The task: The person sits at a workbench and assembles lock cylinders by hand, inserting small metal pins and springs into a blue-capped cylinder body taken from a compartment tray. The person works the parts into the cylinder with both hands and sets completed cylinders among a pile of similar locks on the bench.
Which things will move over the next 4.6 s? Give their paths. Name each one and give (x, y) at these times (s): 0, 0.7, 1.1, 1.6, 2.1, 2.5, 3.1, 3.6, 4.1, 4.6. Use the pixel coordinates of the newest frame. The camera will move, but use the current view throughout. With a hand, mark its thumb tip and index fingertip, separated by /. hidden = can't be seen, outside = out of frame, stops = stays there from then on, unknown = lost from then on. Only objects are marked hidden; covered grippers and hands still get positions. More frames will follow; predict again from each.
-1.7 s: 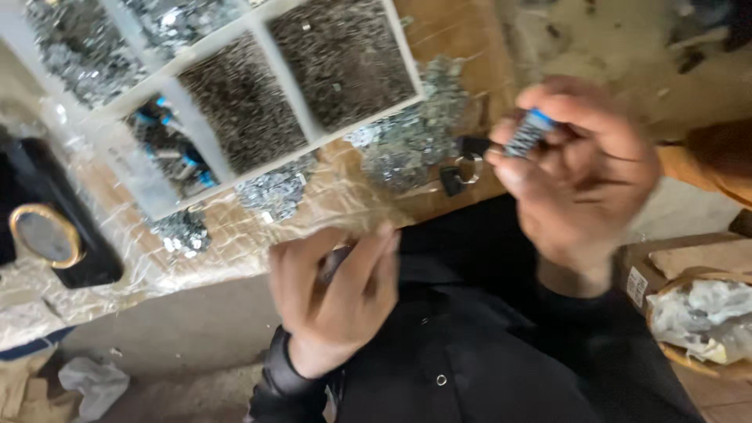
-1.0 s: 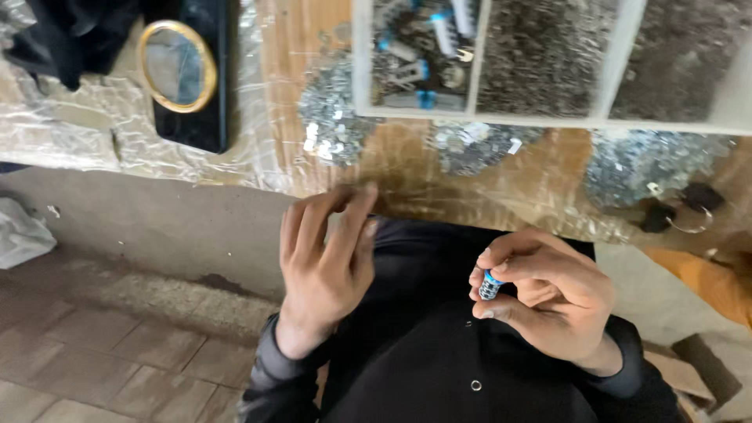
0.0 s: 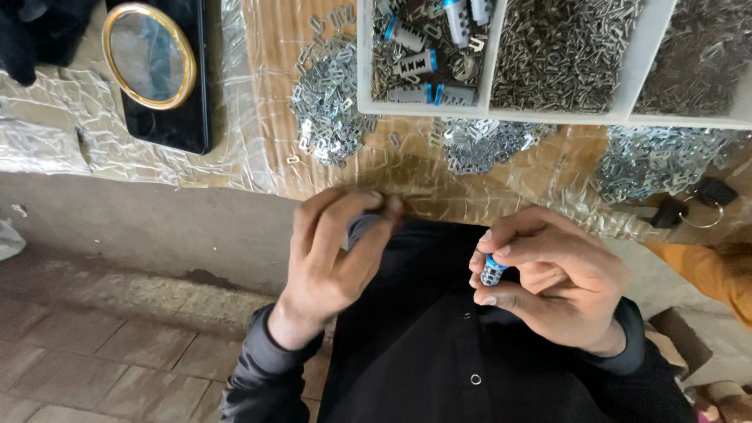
blue-capped lock cylinder: (493, 270) (495, 265) (455, 299) (494, 285) (530, 283) (514, 290) (522, 279) (478, 284) (527, 272) (502, 284)
left hand: (394, 217)/(385, 208) (479, 268)/(480, 263) (460, 294)/(451, 265) (395, 228)/(391, 226) (521, 287)/(537, 280) (498, 285)/(513, 250) (492, 289)/(501, 284) (465, 282)/(458, 245) (456, 265)/(462, 262) (489, 297)/(510, 291)
right hand: (489, 291)/(497, 254) (490, 286)/(506, 243) (461, 313)/(459, 271) (493, 308)/(503, 264) (527, 303)/(539, 264) (515, 315)/(524, 277) (518, 299)/(539, 257) (483, 310)/(484, 261) (517, 297)/(539, 245) (502, 310)/(513, 269)

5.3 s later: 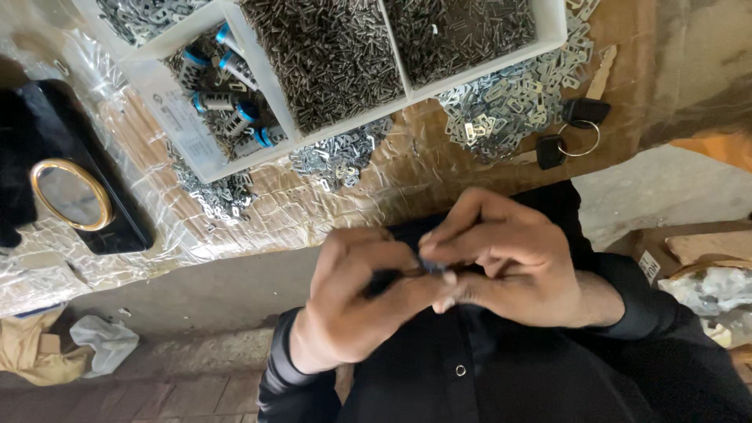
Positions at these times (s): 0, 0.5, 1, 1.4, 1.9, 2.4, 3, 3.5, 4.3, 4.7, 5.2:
blue-capped lock cylinder: (432, 268) (524, 271) (516, 263) (458, 258) (455, 266) (461, 247) (534, 251) (484, 230) (413, 333) hidden hidden
metal key: hidden hidden hidden hidden hidden (349, 254) (377, 262) (406, 271) (356, 364) hidden hidden
left hand: (433, 293)/(431, 276) (441, 200)/(425, 165) (444, 212)/(429, 185) (432, 271)/(427, 273) (430, 262)/(413, 238) (388, 245)/(389, 243) (493, 251)/(498, 216) (443, 271)/(422, 260) (414, 357)/(415, 344) (216, 117)/(213, 88) (336, 59)/(320, 48)
right hand: (450, 294)/(434, 258) (519, 289)/(525, 240) (515, 284)/(518, 240) (470, 274)/(462, 233) (466, 289)/(451, 244) (468, 270)/(462, 221) (545, 262)/(534, 226) (509, 230)/(493, 207) (439, 314)/(432, 298) (435, 204)/(411, 158) outside

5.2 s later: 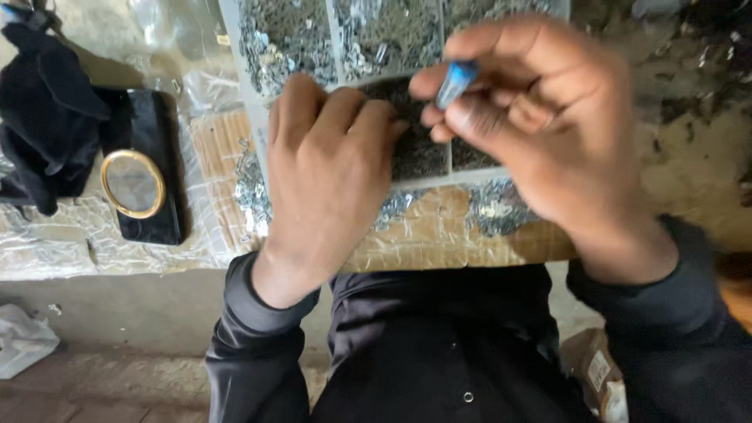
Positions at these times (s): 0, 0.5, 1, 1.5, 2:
blue-capped lock cylinder: (456, 85) (447, 131) (444, 139) (441, 146) (453, 121)
left hand: (389, 132)/(382, 123) (419, 149)/(410, 136) (431, 157)/(414, 140) (414, 153)/(400, 139) (420, 135)/(406, 127)
right hand: (451, 100)/(450, 46) (440, 150)/(449, 94) (433, 155)/(433, 123) (438, 166)/(447, 112) (453, 143)/(466, 99)

